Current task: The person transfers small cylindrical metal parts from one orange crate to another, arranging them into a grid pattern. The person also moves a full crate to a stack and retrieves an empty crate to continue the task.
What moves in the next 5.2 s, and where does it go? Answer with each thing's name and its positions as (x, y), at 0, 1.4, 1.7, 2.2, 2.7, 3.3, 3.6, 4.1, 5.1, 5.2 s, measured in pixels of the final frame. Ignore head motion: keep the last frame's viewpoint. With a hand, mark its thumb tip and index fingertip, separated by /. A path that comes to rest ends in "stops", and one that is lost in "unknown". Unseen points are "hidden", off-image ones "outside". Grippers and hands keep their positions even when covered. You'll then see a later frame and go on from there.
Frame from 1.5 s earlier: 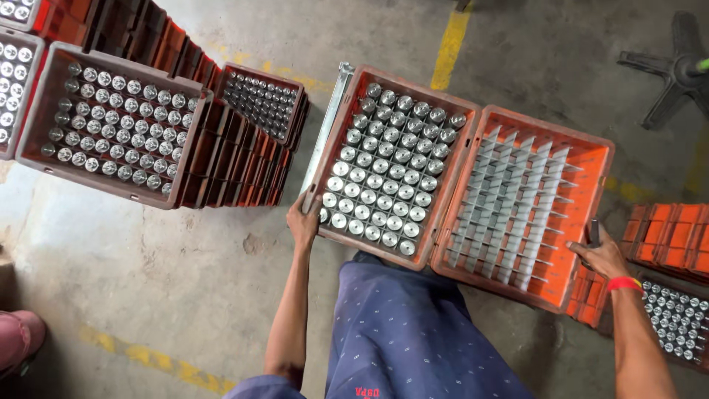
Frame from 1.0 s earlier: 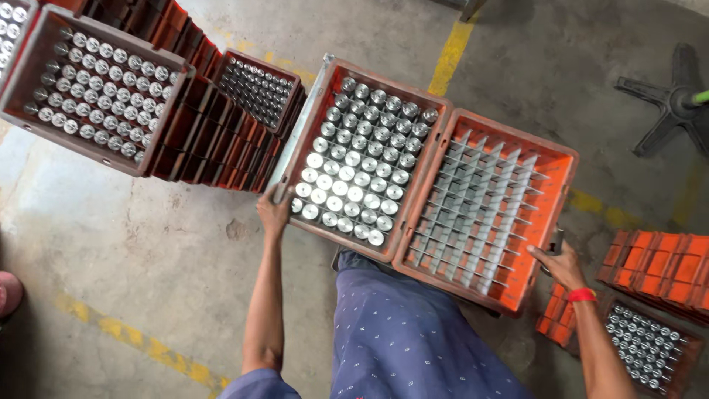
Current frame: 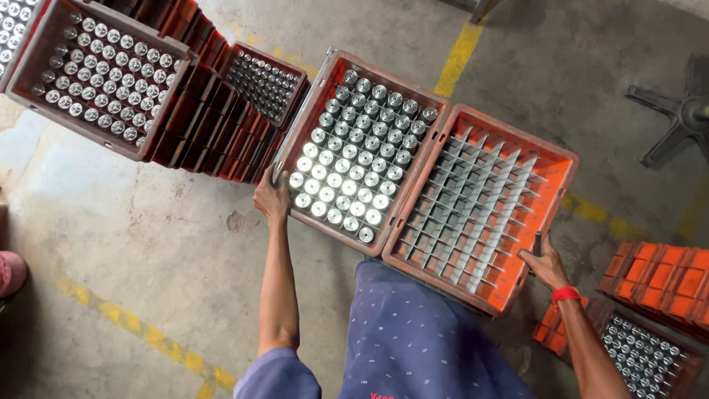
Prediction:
metal gauge tool with long handle: (537, 245) (469, 268) (448, 270) (458, 267) (479, 262) (500, 269) (490, 274) (462, 272) (487, 261) (494, 263)
small metal cylinder: (366, 235) (366, 235) (371, 240) (391, 218) (442, 269) (397, 252) stops
small metal cylinder: (373, 217) (373, 217) (373, 217) (373, 217) (373, 217) (373, 217) (373, 217) (362, 213) (428, 268) (419, 258)
left hand: (287, 166)/(272, 157) (358, 234)/(374, 227) (371, 236)/(380, 236) (410, 235)/(405, 227) (444, 282)/(443, 264) (389, 262)/(397, 249) (365, 244)/(373, 230) (368, 225)/(358, 207) (432, 281)/(424, 255) (409, 271)/(416, 247)
right hand: (517, 248)/(535, 220) (471, 252)/(454, 255) (445, 254)/(432, 258) (450, 250)/(445, 244) (460, 244)/(462, 239) (490, 253)/(491, 247) (493, 256)/(481, 255) (453, 254)/(445, 252) (473, 246)/(474, 239) (483, 248)/(484, 241)

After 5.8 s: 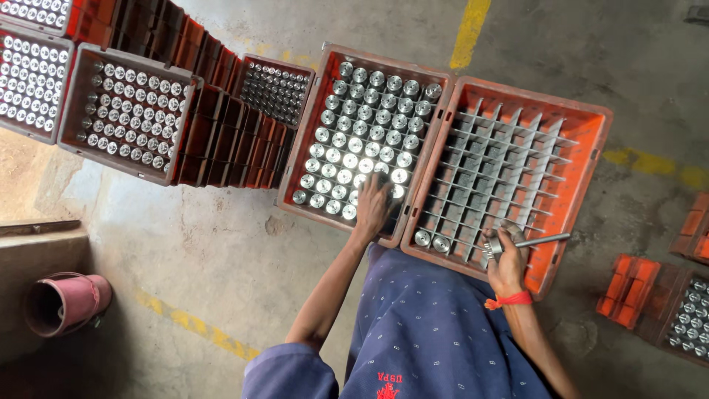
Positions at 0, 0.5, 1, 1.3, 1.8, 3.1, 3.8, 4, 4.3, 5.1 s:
metal gauge tool with long handle: (516, 245) (510, 244) (519, 252) (544, 244) (529, 252) (536, 258) (554, 265) (546, 267) (522, 255) (518, 243)
small metal cylinder: (397, 192) (419, 194) (486, 265) (468, 253) (461, 249) stops
small metal cylinder: (399, 176) (399, 176) (399, 176) (399, 176) (399, 176) (505, 271) (479, 255) stops
small metal cylinder: (404, 160) (404, 160) (404, 160) (404, 160) (404, 160) (404, 160) (404, 160) (404, 160) (404, 160) (475, 255)
left hand: (397, 199)/(391, 180) (443, 199)/(426, 210) (495, 281)/(487, 267) (470, 264)/(463, 237) (400, 207)/(403, 191) (512, 286)/(504, 265) (439, 247)/(449, 229) (405, 196)/(406, 182) (412, 162)/(401, 141) (483, 269)/(477, 250)
right hand: (500, 230)/(503, 225) (493, 231)/(494, 221) (496, 236)/(495, 229) (526, 229)/(525, 221) (511, 238)/(511, 231) (514, 243)/(512, 236) (538, 250)/(537, 242) (529, 250)/(529, 242) (507, 239)/(507, 232) (500, 227)/(499, 221)

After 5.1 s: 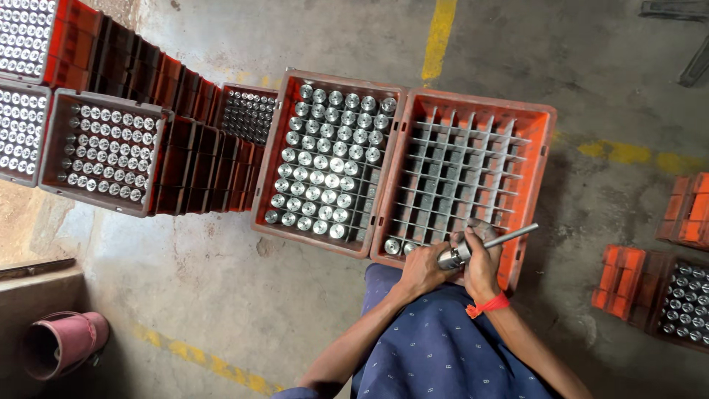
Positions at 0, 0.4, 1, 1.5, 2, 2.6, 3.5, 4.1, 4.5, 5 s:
metal gauge tool with long handle: (487, 244) (526, 251) (516, 264) (502, 265) (485, 236) (526, 249) (514, 268) (485, 247) (474, 245) (506, 240)
small metal cylinder: (449, 259) (466, 266) stops
small metal cylinder: (373, 156) (373, 156) (373, 156) (367, 157) (437, 250) (478, 268) (488, 269) (495, 270) stops
small metal cylinder: (377, 139) (377, 139) (377, 139) (377, 139) (377, 139) (377, 139) (377, 139) (407, 201) (444, 258) (401, 230)
left hand: (458, 272)/(451, 254) (469, 282)/(467, 257) (379, 181)/(375, 170) (374, 170)/(364, 149) (443, 262)/(440, 245) (486, 287)/(477, 266) (386, 145)/(374, 124) (430, 211)/(424, 212) (453, 272)/(446, 252) (395, 247)/(402, 221)
right hand: (468, 230)/(468, 224) (506, 236)/(508, 229) (499, 249)/(501, 243) (487, 249)/(487, 241) (464, 222)/(464, 215) (508, 236)/(508, 228) (499, 251)/(499, 243) (466, 233)/(465, 225) (452, 231)/(451, 225) (488, 227)/(488, 219)

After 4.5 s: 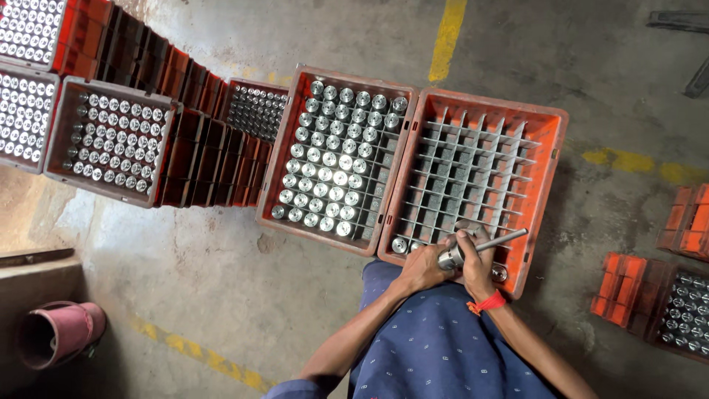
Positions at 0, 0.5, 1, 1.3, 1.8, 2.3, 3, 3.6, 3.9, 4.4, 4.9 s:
metal gauge tool with long handle: (480, 247) (511, 243) (497, 263) (497, 278) (489, 257) (481, 248) (514, 261) (516, 294) (517, 288) (524, 295) (507, 273)
small metal cylinder: (449, 259) (407, 230) stops
small metal cylinder: (392, 121) (392, 121) (392, 121) (392, 121) (408, 195) (453, 263) (423, 233) stops
small metal cylinder: (380, 102) (380, 102) (380, 102) (380, 102) (380, 102) (380, 102) (380, 102) (385, 101) (368, 78) (380, 103) (380, 103)
small metal cylinder: (400, 104) (400, 104) (400, 104) (400, 104) (400, 104) (400, 104) (400, 104) (400, 104) (400, 104) (400, 104) (404, 159)
left hand: (458, 274)/(451, 253) (400, 246)/(408, 220) (387, 150)/(383, 136) (407, 123)/(396, 107) (426, 204)/(419, 206) (464, 281)/(457, 260) (404, 217)/(408, 203) (411, 106)/(402, 91) (384, 76)/(378, 73) (411, 109)/(394, 97) (432, 169)/(427, 164)
right hand: (458, 233)/(458, 227) (493, 230)/(493, 222) (484, 247)/(484, 241) (486, 260)/(486, 252) (472, 242)/(471, 233) (460, 235)/(458, 229) (499, 246)/(498, 238) (505, 276)/(506, 268) (503, 270)/(504, 262) (511, 277)/(511, 269) (491, 258)/(492, 250)

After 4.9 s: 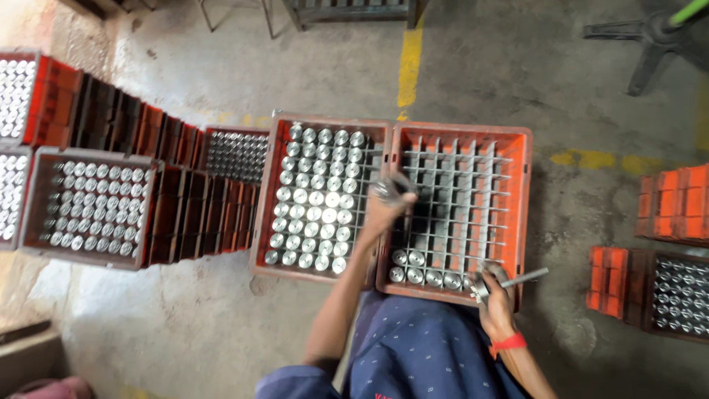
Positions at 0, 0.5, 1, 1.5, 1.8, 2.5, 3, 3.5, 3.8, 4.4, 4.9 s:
metal gauge tool with long handle: (501, 285) (484, 266) (509, 259) (492, 272) (481, 269) (497, 272) (505, 272) (524, 270) (508, 279) (488, 281) (498, 269)
small metal cylinder: (388, 191) (455, 280) (433, 263) stops
small metal cylinder: (340, 248) (340, 248) (340, 248) (339, 249) (339, 250) (459, 286) (479, 290) (452, 267) stops
small metal cylinder: (339, 265) (339, 265) (339, 265) (339, 265) (339, 265) (339, 265) (339, 265) (339, 265) (336, 262) (332, 256) (461, 282)
left hand: (415, 196)/(410, 192) (465, 293)/(456, 269) (428, 283)/(435, 257) (350, 263)/(336, 240) (349, 255)/(332, 241) (467, 298)/(465, 279) (486, 307)/(477, 287) (434, 288)/(448, 262) (356, 272)/(348, 254) (346, 264)/(330, 240) (470, 296)/(463, 270)
right hand: (483, 272)/(483, 264) (462, 252)/(461, 246) (492, 247)/(492, 240) (476, 259)/(475, 253) (465, 258)/(464, 251) (478, 259)/(476, 252) (481, 262)/(478, 256) (506, 257)/(505, 249) (489, 266)/(489, 259) (470, 269)/(468, 266) (479, 254)/(480, 249)

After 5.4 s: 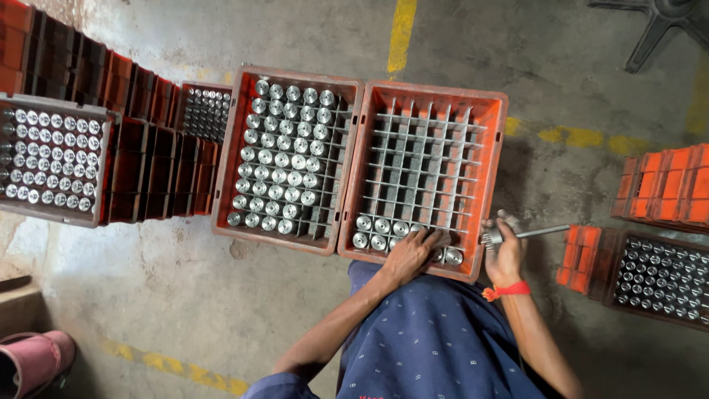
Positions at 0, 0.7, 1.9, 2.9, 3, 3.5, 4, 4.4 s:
metal gauge tool with long handle: (514, 236) (469, 241) (489, 236) (469, 243) (467, 248) (445, 227) (457, 238) (470, 226)
small metal cylinder: (308, 198) (308, 198) (436, 251) hidden hidden (461, 239) hidden hidden
small metal cylinder: (310, 181) (310, 181) (310, 181) (310, 181) (302, 185) (405, 245) (425, 251) (411, 246)
left hand: (431, 261)/(445, 233) (318, 207)/(307, 188) (446, 268)/(438, 240) (324, 189)/(310, 172) (313, 193)/(298, 180) (410, 256)/(406, 238) (432, 266)/(427, 247) (423, 258)/(411, 234)
right hand: (497, 221)/(498, 214) (452, 228)/(452, 222) (474, 222)/(474, 214) (453, 230)/(453, 224) (450, 235)/(450, 228) (425, 215)/(425, 210) (438, 225)/(437, 219) (452, 215)/(451, 209)

